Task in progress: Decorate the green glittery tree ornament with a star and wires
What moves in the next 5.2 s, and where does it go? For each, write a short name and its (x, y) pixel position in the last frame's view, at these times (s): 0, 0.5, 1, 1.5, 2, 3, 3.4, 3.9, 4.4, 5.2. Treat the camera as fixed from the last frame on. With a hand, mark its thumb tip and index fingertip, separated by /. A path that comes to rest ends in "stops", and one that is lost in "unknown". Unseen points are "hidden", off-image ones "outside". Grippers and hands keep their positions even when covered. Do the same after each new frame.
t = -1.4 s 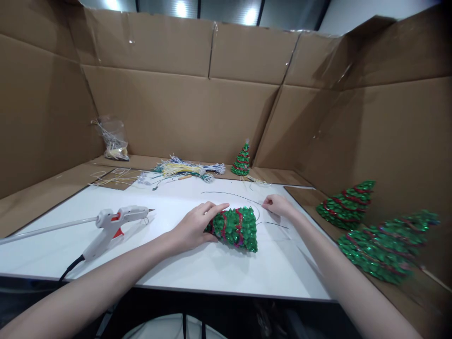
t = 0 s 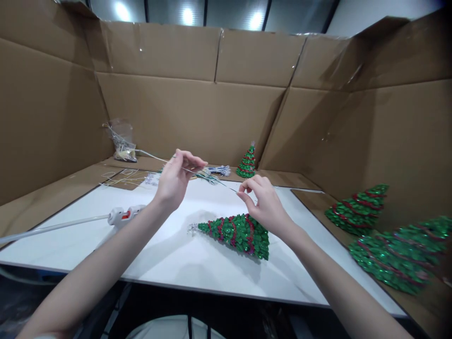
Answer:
green glittery tree ornament with star: (239, 234) (239, 234) (242, 233) (245, 235) (248, 233) stops
thin green wire: (201, 173) (192, 184) (179, 192) (175, 200) (177, 200) (180, 201) (180, 201) (180, 203) (181, 202) (184, 202)
left hand: (180, 149)/(193, 160) (210, 193)/(215, 180) (207, 214)/(201, 220) (204, 222)/(203, 227) (208, 240)/(208, 225) (212, 232)/(210, 236) (209, 231)/(208, 235) (211, 234)/(212, 235) (212, 226)/(209, 231) (212, 230)/(212, 234)
right hand: (239, 192)/(241, 196) (245, 217)/(237, 212) (260, 225)/(247, 221) (268, 237)/(243, 219) (273, 242)/(246, 217) (281, 234)/(248, 216) (273, 228)/(247, 215) (282, 245)/(249, 216) stops

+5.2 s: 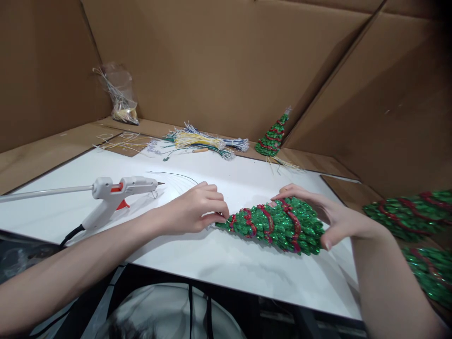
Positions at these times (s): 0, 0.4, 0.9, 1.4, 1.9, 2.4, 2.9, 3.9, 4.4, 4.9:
thin green wire: (192, 179) (193, 180) (194, 181) (196, 182) (197, 185) (197, 185) (196, 188) (197, 189) (213, 206) (215, 209)
left hand: (226, 217)/(226, 222) (229, 216)/(227, 219) (229, 214)/(228, 219) (227, 217)/(226, 223) (225, 215)/(235, 219) (224, 218)/(235, 223) (221, 216)/(238, 219) (217, 220)/(241, 225) (218, 211)/(223, 212) (221, 213)/(218, 215)

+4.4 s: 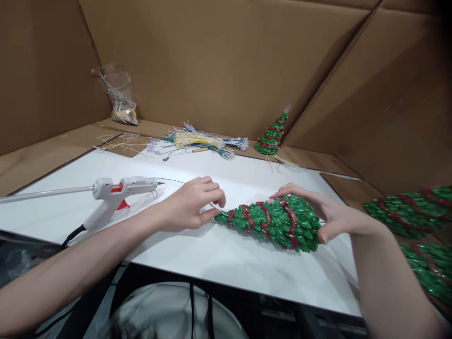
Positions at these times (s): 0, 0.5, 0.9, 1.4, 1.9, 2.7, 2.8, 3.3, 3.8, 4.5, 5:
thin green wire: (212, 204) (214, 207) (214, 208) (214, 208) (214, 210) (178, 185) (213, 209) (177, 183) (211, 210) stops
left hand: (217, 209)/(222, 210) (220, 211)/(218, 214) (219, 209)/(217, 214) (222, 215)/(222, 213) (221, 211)/(221, 215) (219, 211)/(222, 218) (218, 212)/(221, 215) (214, 205)/(215, 215) (220, 216)/(220, 216) (211, 210)/(212, 214) (217, 210)/(217, 216)

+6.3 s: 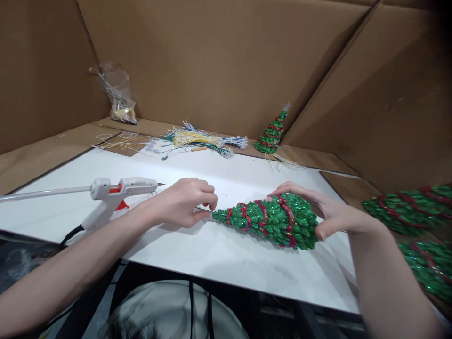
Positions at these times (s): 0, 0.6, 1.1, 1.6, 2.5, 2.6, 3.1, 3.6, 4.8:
thin green wire: (206, 209) (214, 207) (196, 199) (212, 203) (215, 211) (216, 211) (219, 213) (220, 212) (339, 243)
left hand: (208, 211)/(210, 212) (208, 201)/(206, 207) (187, 184)/(189, 187) (202, 198)/(197, 204) (210, 210)/(210, 213) (209, 208)/(209, 213) (214, 209)/(214, 216) (214, 210)/(216, 217) (218, 215)/(221, 212)
right hand: (319, 238)/(272, 200) (320, 239)/(271, 200) (318, 239)/(272, 200) (316, 239)/(271, 200) (320, 218)/(279, 186) (317, 201)/(290, 182) (352, 212)/(310, 240) (317, 232)/(272, 228) (311, 236)/(263, 224)

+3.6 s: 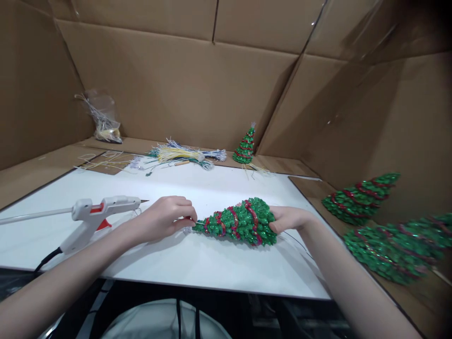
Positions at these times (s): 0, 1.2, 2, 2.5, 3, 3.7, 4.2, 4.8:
thin green wire: (198, 220) (290, 236) (290, 246) (290, 244) (298, 235) (292, 228) (302, 238) (294, 241)
left hand: (192, 219)/(194, 225) (195, 223)/(199, 221) (200, 222)/(209, 223) (196, 222)/(201, 219) (186, 221)/(193, 224) (187, 221)/(191, 224) (186, 222)/(188, 225) (184, 218)/(184, 223)

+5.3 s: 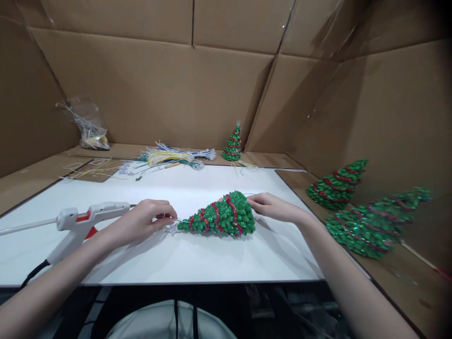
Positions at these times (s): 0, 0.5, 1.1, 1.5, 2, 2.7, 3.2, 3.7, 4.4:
thin green wire: (260, 219) (238, 185) (232, 176) (229, 177) (227, 178) stops
left hand: (175, 219)/(177, 223) (176, 230)/(176, 235) (177, 233)/(175, 240) (175, 219)/(174, 224) (174, 215)/(178, 216) (166, 216)/(169, 220) (181, 218)/(185, 222) (177, 221)/(180, 228) (162, 217)/(181, 222)

